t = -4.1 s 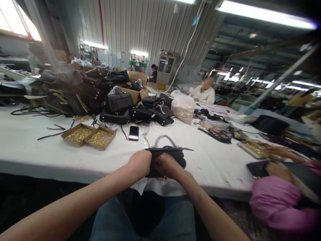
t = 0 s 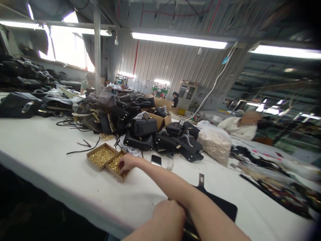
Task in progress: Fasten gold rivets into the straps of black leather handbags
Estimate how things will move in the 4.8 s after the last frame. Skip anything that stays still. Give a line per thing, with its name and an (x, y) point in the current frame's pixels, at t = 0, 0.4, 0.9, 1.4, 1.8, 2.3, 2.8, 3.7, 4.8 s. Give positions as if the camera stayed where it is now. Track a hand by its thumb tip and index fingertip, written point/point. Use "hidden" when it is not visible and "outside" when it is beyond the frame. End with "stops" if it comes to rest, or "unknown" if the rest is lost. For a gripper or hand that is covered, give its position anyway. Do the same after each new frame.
right hand: (121, 177)/(119, 170) (123, 173)/(124, 170) (135, 157)/(133, 158) (178, 196)/(173, 192) (193, 221)/(186, 220) outside/(175, 240) outside/(172, 237) outside unknown

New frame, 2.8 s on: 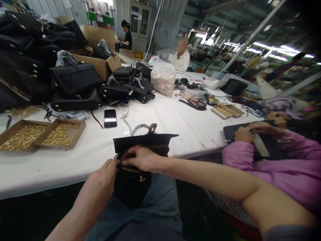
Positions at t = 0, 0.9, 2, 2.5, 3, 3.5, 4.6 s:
left hand: (114, 169)/(121, 164) (116, 169)/(115, 153) (118, 173)/(118, 165) (116, 173)/(117, 166) (117, 174)/(118, 168) (115, 172)/(119, 176) (113, 170)/(117, 169)

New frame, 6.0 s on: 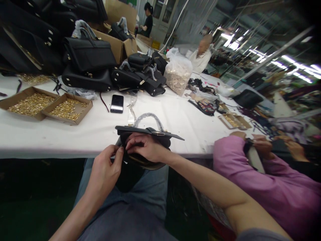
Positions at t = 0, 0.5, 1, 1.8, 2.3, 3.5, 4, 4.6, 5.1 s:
black leather handbag with flap and wrapped handle: (145, 146) (145, 146) (145, 147) (141, 153) (140, 150) (130, 154) (128, 154) (126, 152) (128, 157)
left hand: (123, 148)/(123, 155) (128, 157)/(120, 151) (119, 156)/(118, 154) (114, 161)/(118, 162) (113, 158)/(115, 155) (116, 165)/(111, 153) (116, 166)/(107, 153) (119, 166)/(109, 150) (120, 170)/(109, 152)
right hand: (128, 152)/(126, 151) (125, 150)/(124, 148) (122, 150)/(121, 148) (120, 154)/(118, 156) (119, 152)/(119, 150) (120, 152)/(122, 149) (120, 150)/(121, 148) (117, 149)/(119, 150) (121, 160)/(118, 149)

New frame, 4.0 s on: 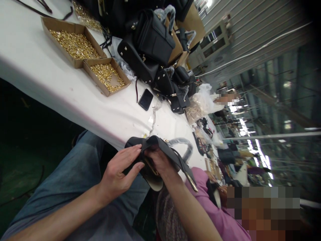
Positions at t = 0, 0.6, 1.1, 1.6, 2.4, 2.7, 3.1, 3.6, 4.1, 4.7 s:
black leather handbag with flap and wrapped handle: (154, 159) (157, 158) (158, 164) (160, 163) (158, 162) (158, 162) (159, 162) (159, 159) (165, 161) (166, 161)
left hand: (140, 165)/(144, 152) (141, 167)/(148, 150) (141, 172)/(149, 152) (142, 174)/(145, 149) (144, 172)/(144, 149) (144, 168)/(143, 148) (146, 166)/(145, 148) (142, 159)/(142, 143) (142, 156)/(146, 148) (144, 153)/(146, 154)
right hand: (142, 148)/(140, 145) (148, 149)/(143, 149) (145, 161)/(146, 149) (147, 156)/(147, 146) (147, 155)/(147, 147) (148, 154)/(148, 147) (149, 152)/(147, 145) (149, 151)/(146, 146) (147, 153)/(144, 144) (149, 155)/(145, 149)

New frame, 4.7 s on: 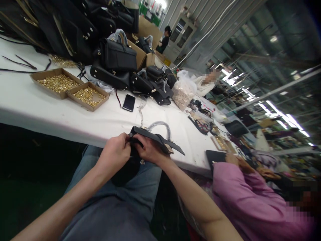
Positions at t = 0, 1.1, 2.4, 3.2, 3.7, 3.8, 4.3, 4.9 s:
black leather handbag with flap and wrapped handle: (149, 143) (151, 142) (151, 139) (152, 137) stops
right hand: (135, 143)/(130, 139) (139, 137)/(135, 136) (139, 131)/(136, 125) (142, 131)/(139, 124) stops

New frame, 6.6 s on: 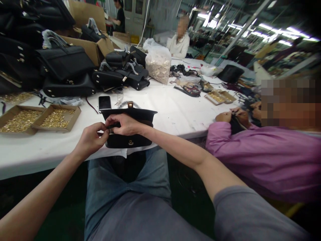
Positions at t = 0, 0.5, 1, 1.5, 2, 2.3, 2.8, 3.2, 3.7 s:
black leather handbag with flap and wrapped handle: (130, 130) (128, 129) (126, 131) (125, 131) (124, 130) stops

